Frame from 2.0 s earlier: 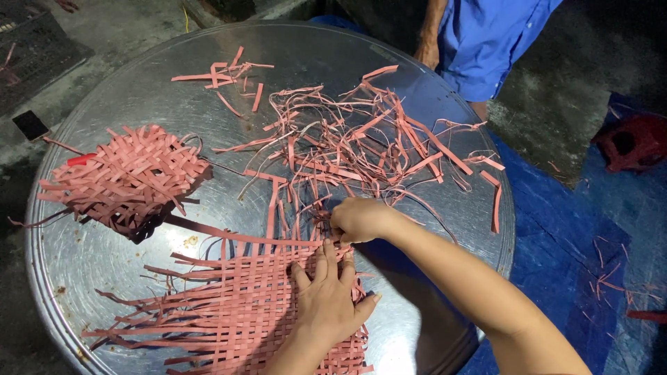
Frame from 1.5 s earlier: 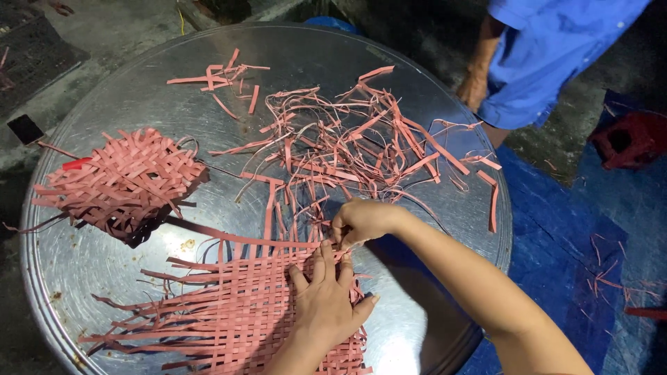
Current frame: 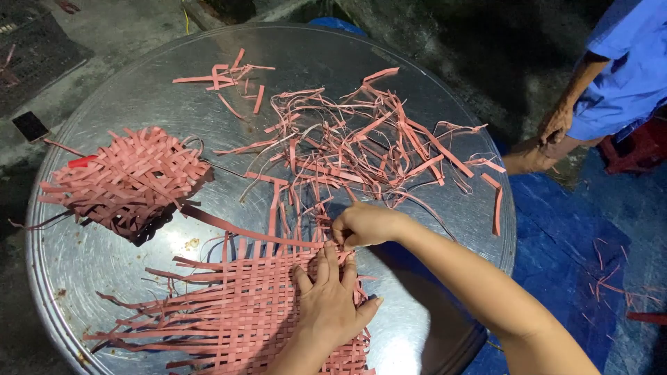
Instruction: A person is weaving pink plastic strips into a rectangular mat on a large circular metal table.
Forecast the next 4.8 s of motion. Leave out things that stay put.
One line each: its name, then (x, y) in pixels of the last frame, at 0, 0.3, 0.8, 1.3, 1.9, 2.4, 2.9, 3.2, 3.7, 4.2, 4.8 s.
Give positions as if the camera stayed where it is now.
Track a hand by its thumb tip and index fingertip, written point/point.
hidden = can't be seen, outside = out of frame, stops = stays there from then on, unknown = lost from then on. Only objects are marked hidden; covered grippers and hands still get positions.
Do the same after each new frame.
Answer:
long flat pink plastic weaving strip: (250, 234) (250, 237) (252, 236) (248, 232) (253, 224) (260, 206) (262, 210) (252, 217) (253, 211) (268, 193) (288, 171)
left hand: (380, 296)/(350, 255) (380, 297)/(350, 255) (380, 296)/(350, 253) (380, 296)/(350, 255) (382, 298)/(350, 256) (383, 297)/(350, 256) (383, 299)/(349, 257) (383, 299)/(349, 258) (382, 298)/(352, 262) (377, 289)/(349, 267) (321, 236)/(305, 228)
right hand: (345, 248)/(347, 246) (349, 241)/(346, 247) (348, 245)/(342, 249) (344, 249)/(342, 254) (346, 245)/(348, 242) (345, 247)/(345, 246) (344, 250)/(343, 246) (344, 247)/(343, 246) (317, 258)/(318, 259) (329, 233)/(318, 234) (331, 235)/(323, 234)

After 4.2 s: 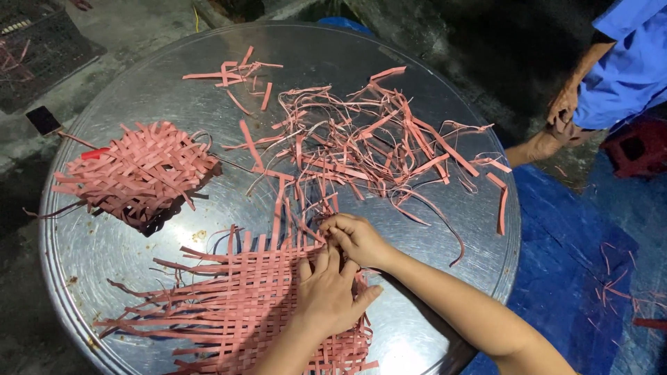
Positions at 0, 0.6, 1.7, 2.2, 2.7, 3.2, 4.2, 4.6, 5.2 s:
long flat pink plastic weaving strip: (273, 187) (293, 165) (406, 196) (411, 205) (411, 204) (411, 206) (413, 221) stops
left hand: (379, 284)/(352, 262) (324, 230)/(309, 223) (320, 244)/(322, 236) (320, 196)/(325, 200) (314, 157)/(304, 144) (305, 243)/(313, 247) (312, 202)/(316, 200) (308, 200)/(306, 198) (305, 144)/(300, 144)
right hand: (332, 228)/(322, 229) (334, 229)/(327, 229) (331, 235)/(331, 234) (330, 238)/(329, 238) (332, 238)/(331, 238) (332, 239)/(332, 239) (329, 247)/(330, 245) stops

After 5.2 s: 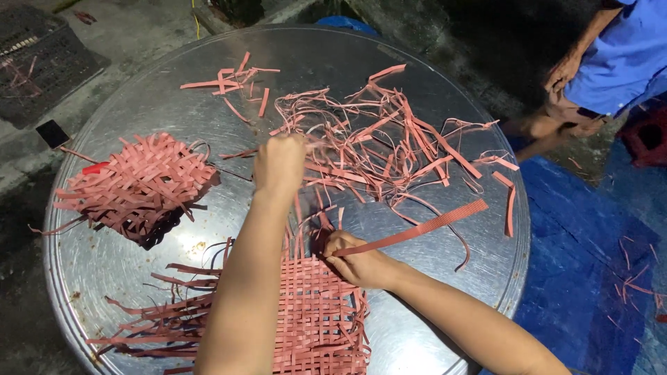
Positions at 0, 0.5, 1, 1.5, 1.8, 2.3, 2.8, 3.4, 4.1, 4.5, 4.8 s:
long flat pink plastic weaving strip: (413, 231) (413, 232) (406, 200) (405, 199) (408, 202) (410, 211) (409, 216) (409, 218) (410, 224) (406, 220) (406, 205)
left hand: (300, 151)/(295, 151) (284, 157)/(283, 153) (287, 231)/(293, 231) (307, 247)/(321, 247) (310, 243)/(316, 240) (316, 248)/(320, 232) (318, 243)/(319, 220) (312, 234)/(318, 227) (323, 237)/(326, 232) (318, 241)/(320, 237) (319, 252)/(322, 251)

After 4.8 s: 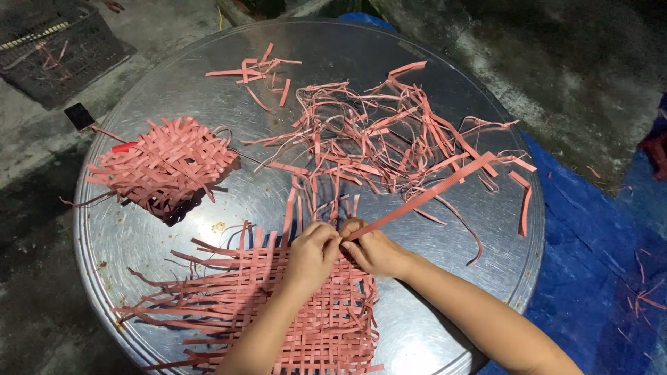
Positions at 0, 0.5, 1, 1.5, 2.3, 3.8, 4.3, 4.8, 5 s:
long flat pink plastic weaving strip: (422, 198) (334, 194) (285, 187) (271, 241) (259, 238) (351, 197) (350, 193) (334, 194) (332, 197)
left hand: (334, 239)/(337, 238) (338, 250)/(345, 247) (329, 238)/(332, 237) (319, 249)/(326, 243) (319, 245)/(324, 241) (313, 214)/(305, 209) (331, 215)/(326, 211) (307, 247)/(318, 245) (311, 253)/(317, 252)
right hand: (344, 243)/(344, 237) (345, 240)/(331, 234) (341, 241)/(336, 228) (344, 244)/(341, 212) (333, 238)/(329, 237) (328, 242)/(321, 234) (328, 241)/(327, 238) stops

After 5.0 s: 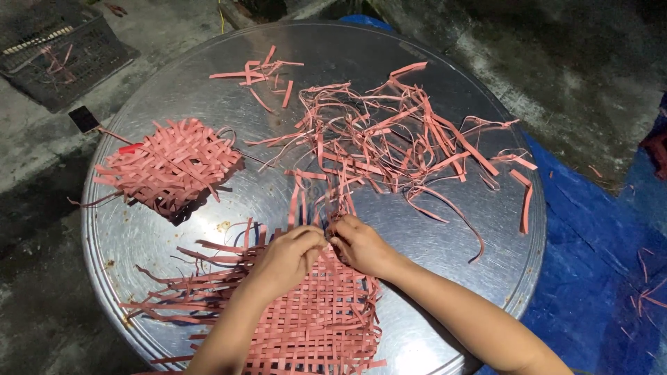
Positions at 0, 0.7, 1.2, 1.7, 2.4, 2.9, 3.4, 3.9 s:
long flat pink plastic weaving strip: (336, 196) (350, 185) (340, 190) (303, 211) (311, 220) (323, 200) (323, 189) (309, 225)
left hand: (315, 250)/(321, 250) (325, 231)/(325, 223) (321, 191)/(327, 176) (322, 185)/(327, 171) (326, 206)/(327, 203) (324, 216)/(324, 219) (322, 236)/(319, 235) (326, 240)/(321, 245)

